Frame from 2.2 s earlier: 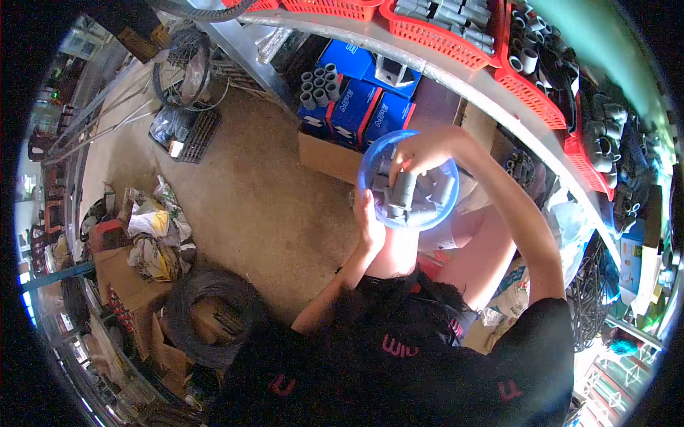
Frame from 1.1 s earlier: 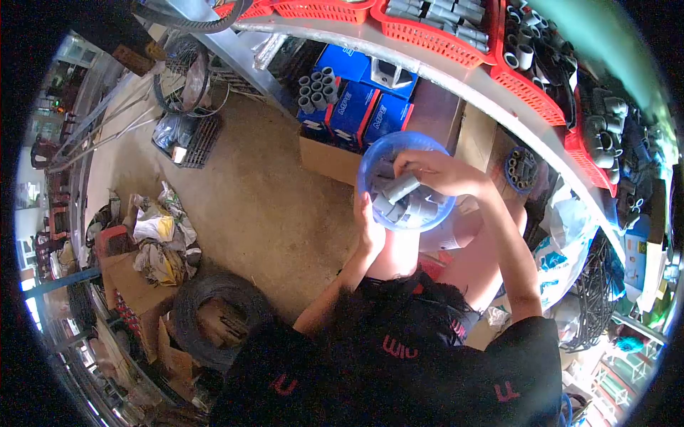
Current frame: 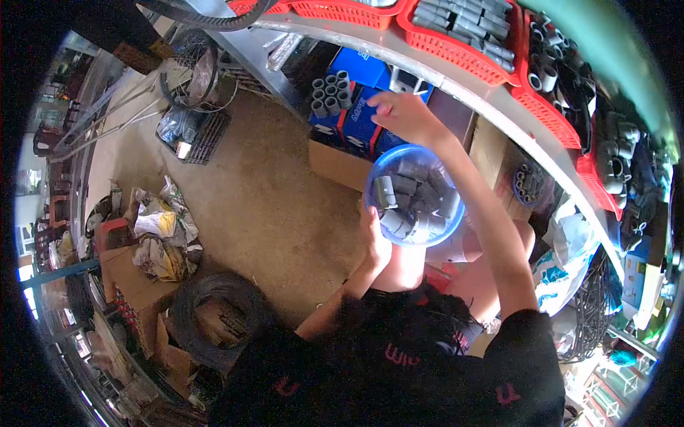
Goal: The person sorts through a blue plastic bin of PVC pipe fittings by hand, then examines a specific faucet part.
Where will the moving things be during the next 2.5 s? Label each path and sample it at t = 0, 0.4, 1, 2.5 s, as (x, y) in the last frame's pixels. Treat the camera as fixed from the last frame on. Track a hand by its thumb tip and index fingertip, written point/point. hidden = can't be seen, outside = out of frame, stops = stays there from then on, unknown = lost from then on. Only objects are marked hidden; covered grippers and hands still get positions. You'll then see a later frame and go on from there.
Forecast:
gray PVC coupling: (344, 97) (344, 96) (424, 149) (446, 165)
left hand: (364, 209)/(379, 192) (375, 207)/(385, 186) stops
right hand: (376, 114)/(371, 104) (350, 89)/(347, 89) (448, 150)/(429, 133) (471, 164)/(460, 152)

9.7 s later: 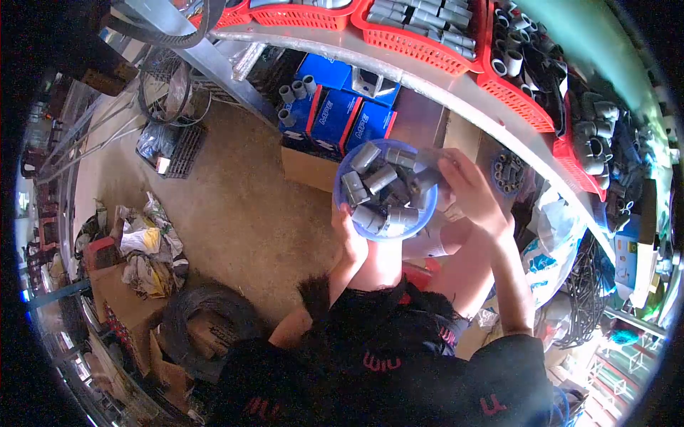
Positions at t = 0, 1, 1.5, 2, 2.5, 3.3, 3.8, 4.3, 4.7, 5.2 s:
gray PVC threaded fittings: (424, 174) (412, 183) (408, 185) (402, 183) hidden hidden hidden hidden hidden hidden
pair of gray PVC couplings: (286, 106) (286, 106) (286, 106) (286, 106) (286, 106) (289, 93) (297, 134) (409, 180) (393, 180) (392, 180)
right hand: (438, 161)/(431, 159) (415, 195)/(423, 174) (421, 199)/(424, 193) (409, 206)/(413, 194) (365, 173)/(364, 140) (285, 103)/(284, 100) (315, 123)/(303, 119) (433, 187)/(425, 170) (420, 188)/(411, 169) (418, 186)/(415, 170)

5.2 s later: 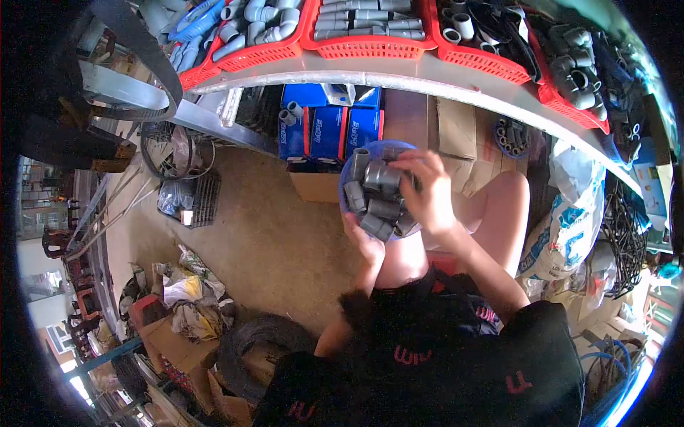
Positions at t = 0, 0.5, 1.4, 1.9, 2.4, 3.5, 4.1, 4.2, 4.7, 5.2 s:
round blue plastic basket: (385, 190) (392, 188) (387, 189) (391, 188) (392, 188) (387, 189) (372, 195) (369, 196) (379, 189) (381, 189)
pair of gray PVC couplings: (383, 177) (360, 231) (425, 183) (373, 206) (358, 196) (388, 196) hidden hidden hidden hidden
pair of gray PVC couplings: (291, 113) (291, 113) (291, 113) (291, 113) (291, 113) (291, 113) (291, 113) (288, 119) (328, 133) (404, 182)
left hand: (344, 216)/(349, 191) (353, 215)/(363, 193) (348, 214)/(352, 187) (353, 213)/(354, 191) (346, 217)/(358, 188) (345, 214)/(352, 188) stops
right hand: (409, 175)/(400, 162) (375, 244)/(368, 221) (452, 184)/(447, 160) (392, 215)/(384, 197) (370, 209)/(373, 190) (408, 214)/(406, 182) (287, 119)/(272, 116) (294, 121)/(279, 118) (333, 131)/(327, 113) (405, 185)/(399, 160)

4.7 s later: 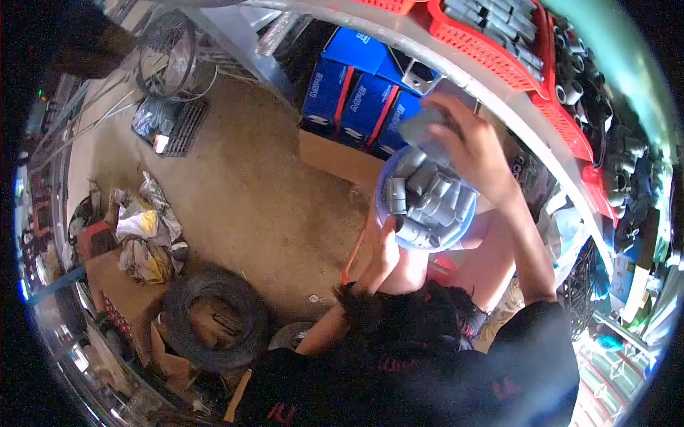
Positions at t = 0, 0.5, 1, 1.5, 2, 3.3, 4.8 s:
pair of gray PVC couplings: (421, 126) (468, 210) (463, 214) (467, 209) (470, 210) (459, 214) (521, 243)
right hand: (432, 128)/(431, 104) (471, 215)/(472, 186) (470, 230)/(476, 201) (468, 236)/(483, 199) (466, 227)/(473, 202) (458, 238)/(470, 211) (525, 255)/(543, 239)

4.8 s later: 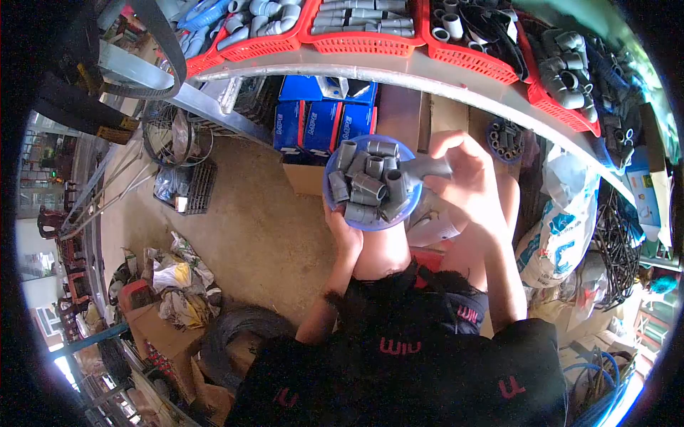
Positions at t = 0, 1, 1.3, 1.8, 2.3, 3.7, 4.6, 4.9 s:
round blue plastic basket: (373, 183) (371, 180) (368, 180) (367, 181) (372, 180) (511, 227) (519, 224) (507, 202)
gray PVC coupling: (339, 186) (337, 184) (335, 185) (338, 186) (332, 186) (477, 201) hidden hidden
pair of gray PVC couplings: (419, 171) (383, 170) (384, 169) (390, 171) (382, 175) (507, 244) hidden hidden
left hand: (331, 197)/(334, 175) (332, 191)/(336, 172) (333, 185)/(343, 165) (333, 196)/(332, 177) (329, 197)/(340, 180) (470, 211)/(476, 196) (410, 183)/(417, 160) (411, 182)/(418, 162)
right hand: (429, 180)/(437, 156) (399, 164)/(395, 154) (401, 173)/(396, 155) (391, 200)/(392, 152) (394, 204)/(408, 141) (532, 269)/(540, 240) (518, 253)/(528, 246) (505, 225)/(514, 220)

